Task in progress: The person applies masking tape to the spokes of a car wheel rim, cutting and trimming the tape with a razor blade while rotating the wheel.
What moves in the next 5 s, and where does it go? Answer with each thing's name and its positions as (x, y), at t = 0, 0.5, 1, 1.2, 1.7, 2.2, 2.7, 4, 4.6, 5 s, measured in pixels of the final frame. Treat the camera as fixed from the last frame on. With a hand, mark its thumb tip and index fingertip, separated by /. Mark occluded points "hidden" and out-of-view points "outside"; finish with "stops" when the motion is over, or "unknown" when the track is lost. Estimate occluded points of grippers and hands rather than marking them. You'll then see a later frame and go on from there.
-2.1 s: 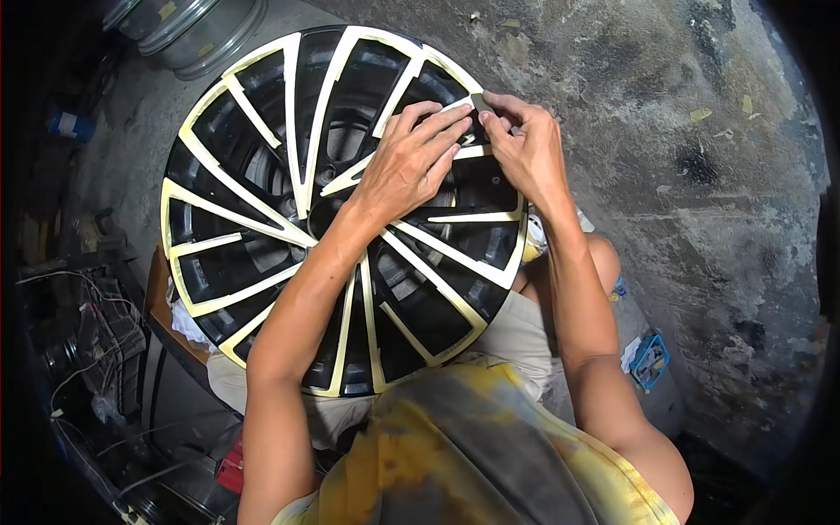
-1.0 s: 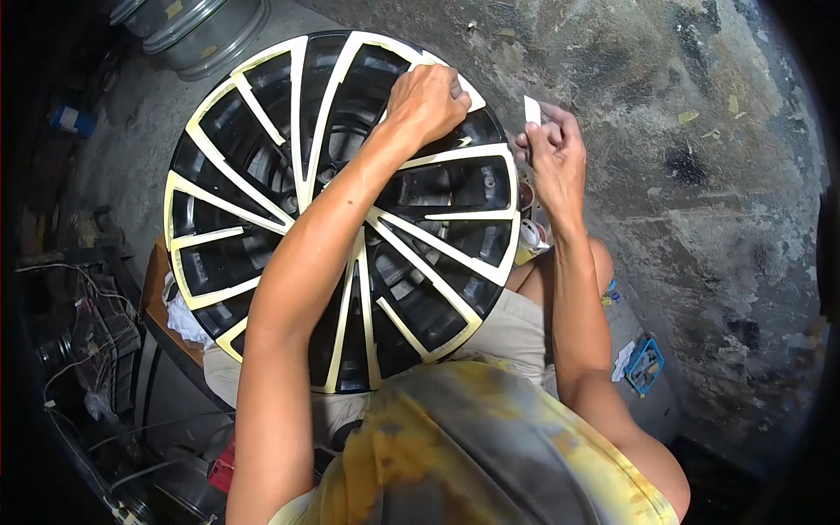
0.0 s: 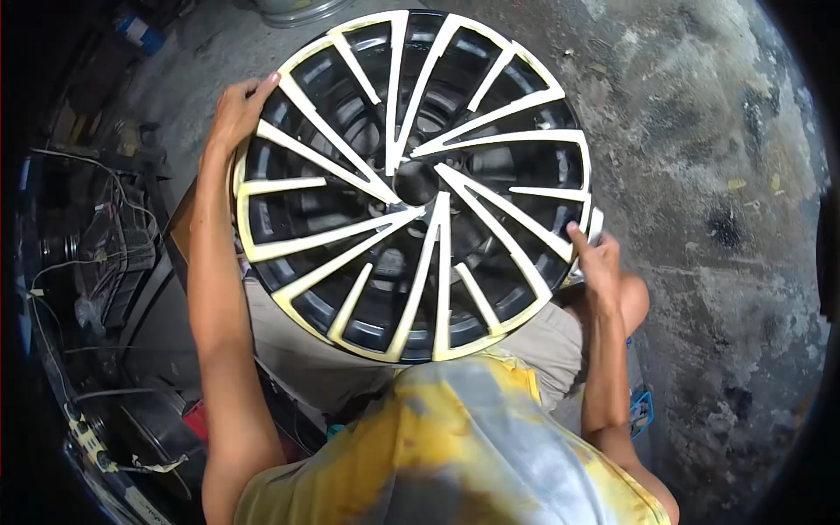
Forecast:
black wheel rim with masking tape: (415, 185) (436, 184) (437, 184) (435, 187) stops
razor blade: (596, 226) (611, 135) (520, 61) (514, 60) (496, 60) (507, 67) (488, 62) (510, 104) (494, 87) (490, 87)
left hand: (275, 75)/(264, 93) (249, 169)/(241, 184) (454, 9)/(426, 4) (448, 9)/(413, 19) (444, 9)/(413, 16) (476, 52)/(480, 45) (475, 54)/(484, 44) (485, 70)/(472, 65) (482, 67)/(473, 58) (482, 65)/(474, 57)
right hand: (570, 225)/(573, 235) (613, 139)/(613, 131) (521, 73)/(527, 60) (516, 71)/(522, 58) (499, 67)/(500, 60) (512, 78)/(518, 68) (494, 73)/(495, 66) (515, 120)/(522, 120) (497, 101)/(502, 83) (494, 102)/(497, 84)

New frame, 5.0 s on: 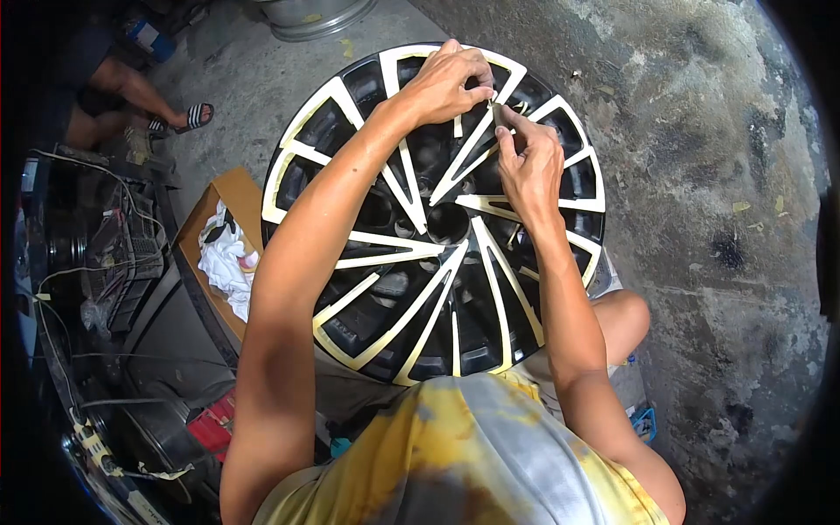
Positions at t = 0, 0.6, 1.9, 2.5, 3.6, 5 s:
razor blade: (499, 115) (499, 112) (508, 135) (481, 146) (461, 162) (458, 170)
left hand: (491, 92)/(483, 84) (483, 80)/(480, 75) (469, 112)/(480, 99) (465, 127)/(459, 118) (462, 133)/(450, 124) (445, 136)/(436, 124)
right hand: (503, 132)/(506, 113) (505, 128)/(507, 109) (509, 154)/(519, 134) (481, 163)/(488, 141) (465, 185)/(468, 163) (464, 192)/(466, 171)

